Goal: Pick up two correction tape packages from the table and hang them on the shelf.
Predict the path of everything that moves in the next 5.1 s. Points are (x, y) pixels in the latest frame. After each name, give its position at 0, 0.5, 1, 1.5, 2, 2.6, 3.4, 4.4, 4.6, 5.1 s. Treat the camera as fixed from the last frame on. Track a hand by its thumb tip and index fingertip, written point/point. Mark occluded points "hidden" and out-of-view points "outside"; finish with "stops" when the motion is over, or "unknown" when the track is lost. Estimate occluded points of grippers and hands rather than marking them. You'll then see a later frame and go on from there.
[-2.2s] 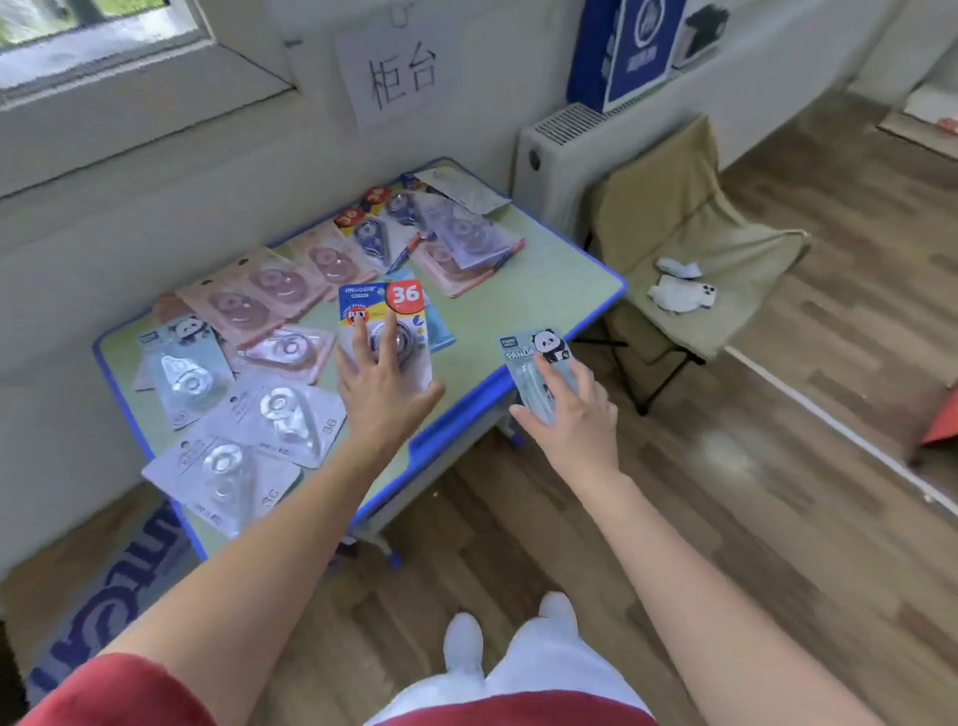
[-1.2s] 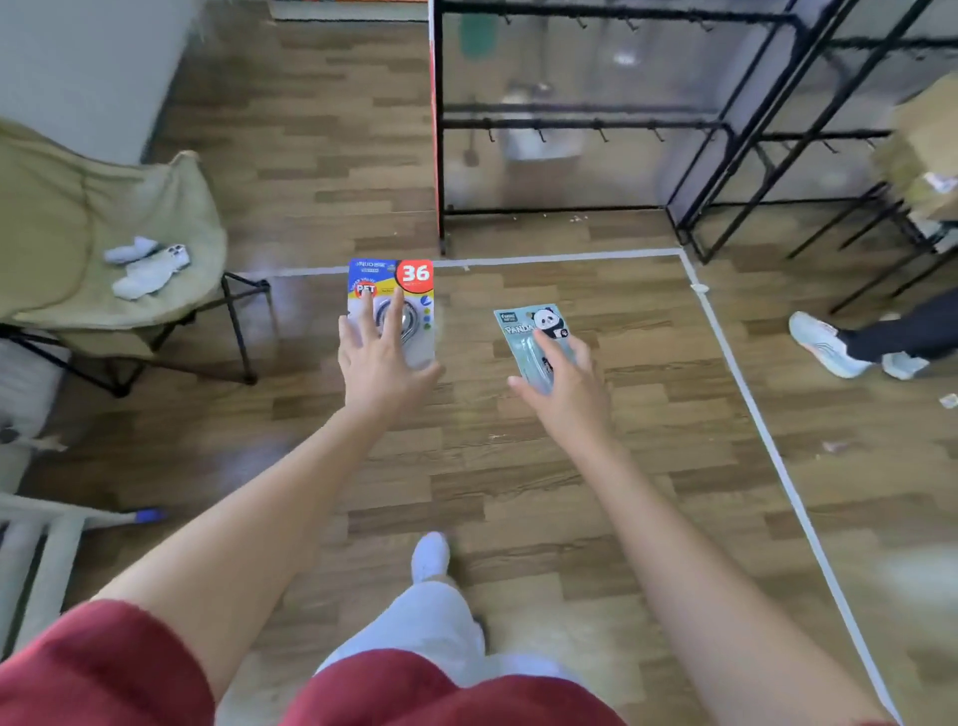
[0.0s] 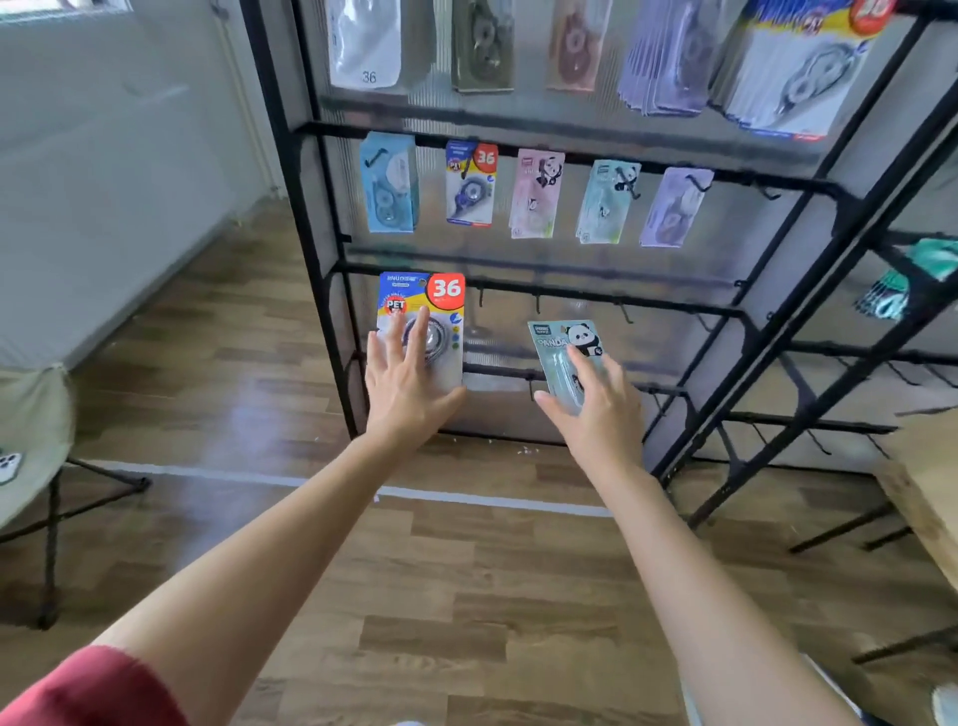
blue and red 36 correction tape package: (422, 329) (460, 232) (460, 216) (466, 185) stops
green panda correction tape package: (570, 364) (561, 314) (543, 292) (552, 288) (574, 288) (639, 278) (608, 281) (583, 239) stops
left hand: (457, 382)/(421, 304) (491, 271)/(461, 206) (488, 253)/(461, 202) (489, 222)/(464, 168) (510, 224)/(485, 174) (575, 188)/(568, 140) (563, 194)/(553, 153) (562, 189)/(554, 140) (547, 223)/(540, 167) (333, 446)/(293, 402)
right hand: (538, 390)/(572, 342) (543, 296)/(564, 261) (526, 259)/(544, 230) (542, 251)/(558, 223) (559, 248)/(578, 220) (608, 244)/(639, 212) (602, 257)/(630, 227) (587, 247)/(605, 218) (560, 277)/(567, 247) (389, 383)/(380, 347)

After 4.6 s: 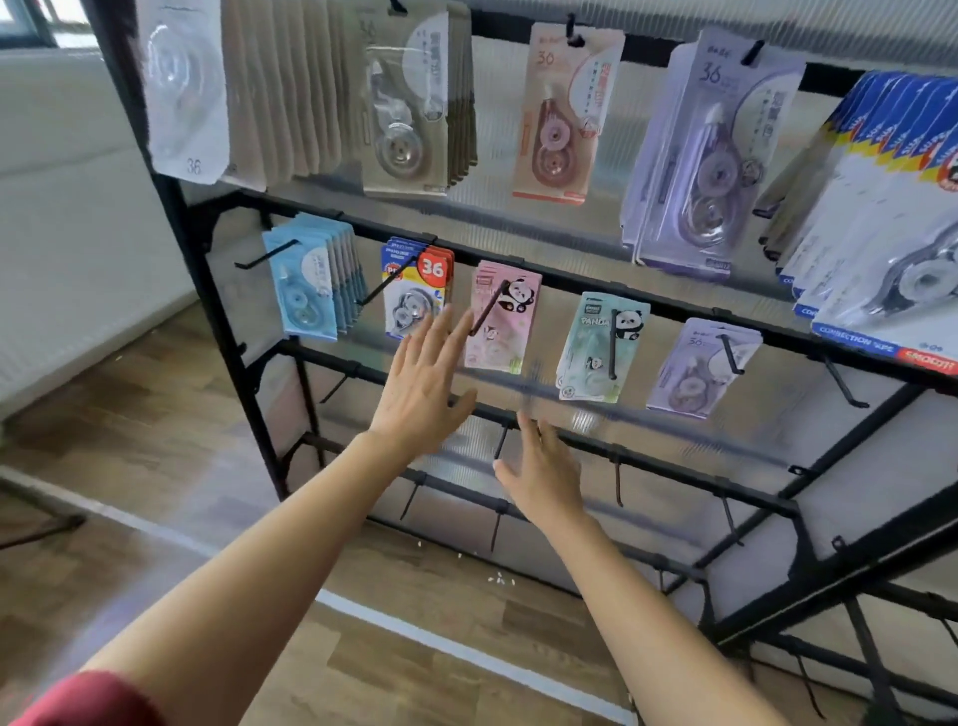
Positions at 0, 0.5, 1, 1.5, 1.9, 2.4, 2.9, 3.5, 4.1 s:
left hand: (473, 385)/(468, 307) outside unknown
right hand: (495, 454)/(520, 406) (124, 631)/(158, 548) outside unknown

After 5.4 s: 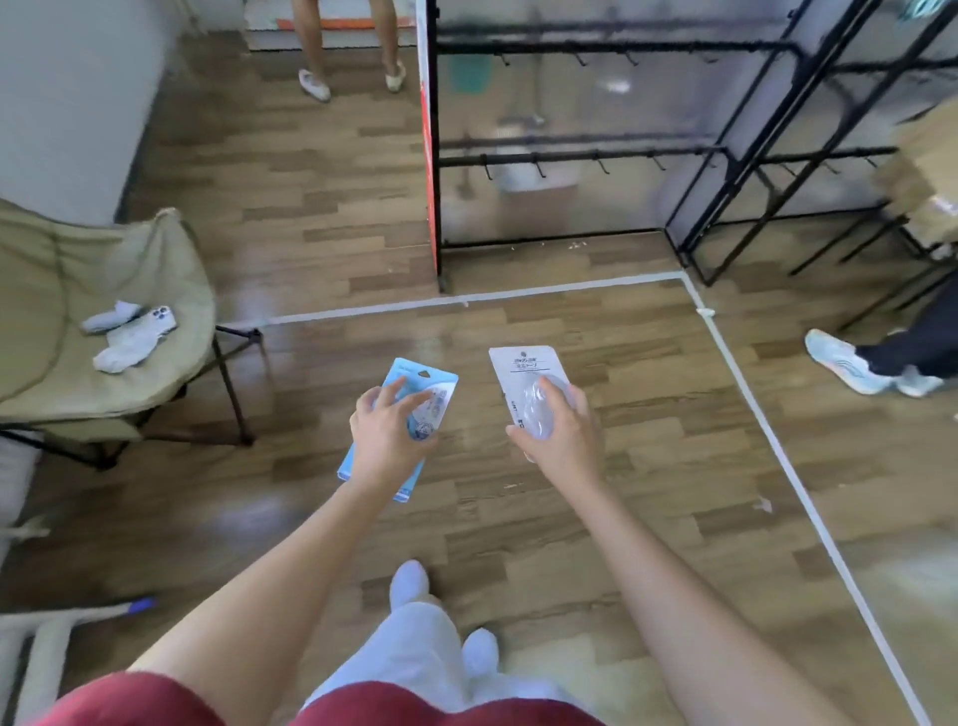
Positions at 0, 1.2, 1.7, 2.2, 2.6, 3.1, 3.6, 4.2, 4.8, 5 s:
light blue correction tape package: (400, 427) (618, 135) outside outside outside outside outside stops
white correction tape package: (534, 395) (735, 110) (695, 8) outside outside outside outside outside outside outside
left hand: (429, 428)/(428, 391) (635, 141)/(627, 114) (602, 5)/outside outside outside outside outside outside outside outside
right hand: (508, 427)/(539, 377) (710, 143)/(727, 114) (673, 52)/(686, 18) (631, 15)/outside (631, 7)/outside (638, 7)/outside outside outside (795, 2)/outside outside

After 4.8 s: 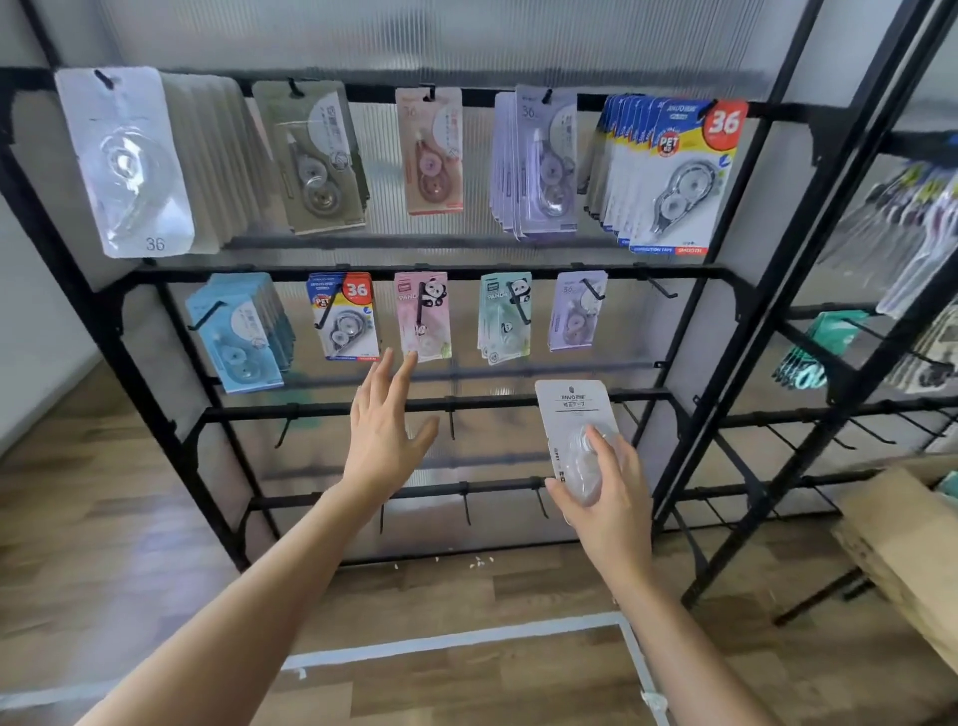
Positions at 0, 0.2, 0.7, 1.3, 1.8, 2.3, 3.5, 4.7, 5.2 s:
white correction tape package: (579, 436) (608, 424) (706, 330) (692, 314) (658, 286) (652, 302) hidden hidden hidden
left hand: (431, 416)/(411, 349) (455, 417)/(441, 352) (544, 372)/(517, 322) (551, 373)/(527, 330) (528, 379)/(508, 336) (455, 496)/(416, 458) unknown
right hand: (549, 483)/(586, 432) (571, 467)/(610, 420) (651, 374)/(688, 337) (643, 361)/(670, 327) (622, 339)/(640, 306) (523, 453)/(519, 408) unknown

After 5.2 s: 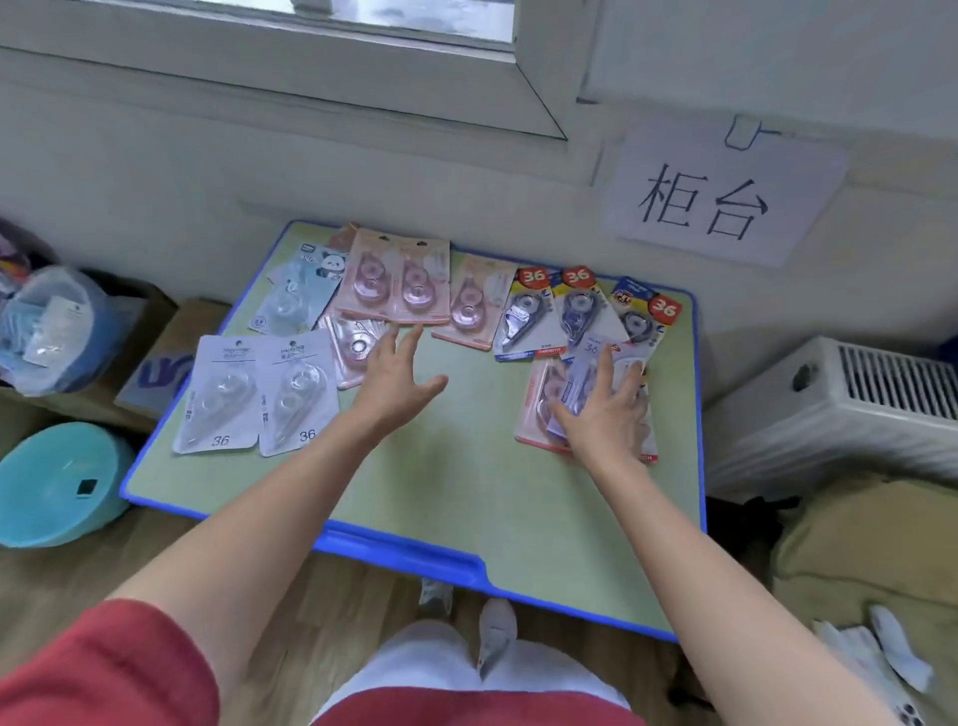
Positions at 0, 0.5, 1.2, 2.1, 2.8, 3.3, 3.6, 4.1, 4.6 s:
pink correction tape package: (421, 280) (421, 280) (431, 287) (557, 443) outside hidden hidden hidden hidden
purple correction tape package: (596, 389) (596, 389) (606, 402) (643, 616) outside hidden hidden hidden hidden
left hand: (441, 374)/(415, 320) (454, 290)/(427, 249) (455, 298)/(445, 261) (579, 475)/(601, 429) outside unknown
right hand: (553, 393)/(610, 345) (558, 386)/(607, 351) (562, 395)/(611, 361) (606, 607)/(671, 578) outside unknown

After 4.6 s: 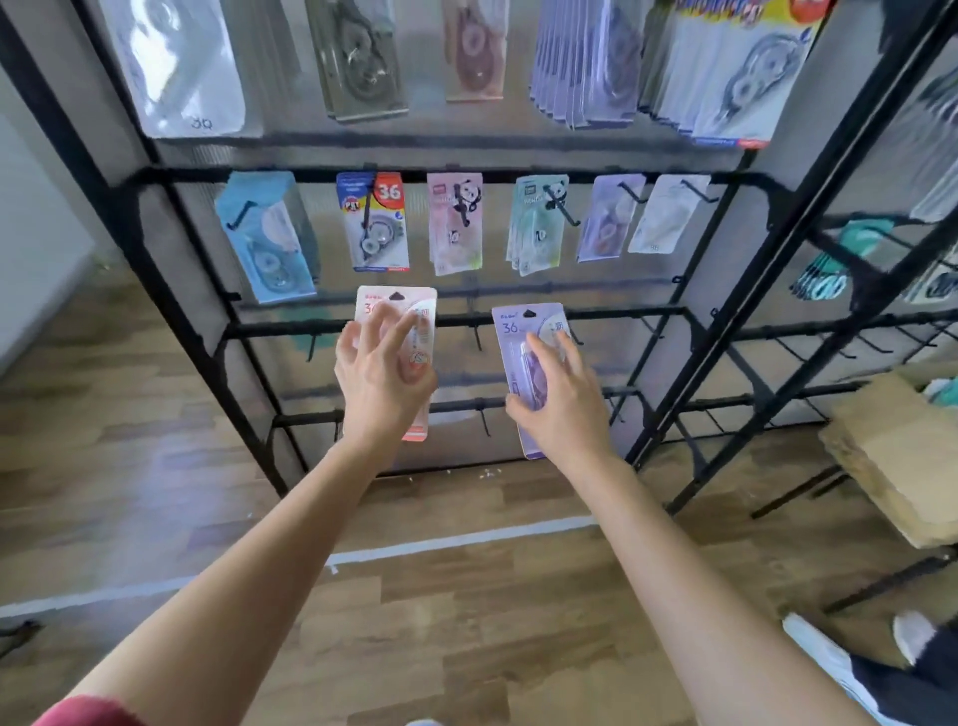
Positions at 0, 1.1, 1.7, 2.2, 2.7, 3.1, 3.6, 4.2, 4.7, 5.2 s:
pink correction tape package: (394, 359) (452, 152) (482, 31) (473, 28) stops
purple correction tape package: (537, 376) (591, 193) (610, 170) (618, 173) (623, 193) (650, 220) (685, 225) (664, 210) (641, 197) (633, 211)
left hand: (426, 366)/(415, 312) (492, 163)/(470, 98) (520, 45)/outside (511, 35)/outside (522, 106)/(506, 30) (558, 192)/(543, 138) (603, 212)/(585, 169) (592, 213)/(582, 176) (594, 213)/(579, 166) (509, 373)/(475, 331)
right hand: (510, 391)/(529, 335) (550, 241)/(567, 183) (562, 222)/(580, 159) (572, 221)/(588, 164) (576, 239)/(592, 187) (608, 267)/(632, 218) (642, 264)/(658, 222) (618, 251)/(629, 216) (608, 252)/(615, 204) (551, 358)/(540, 315)

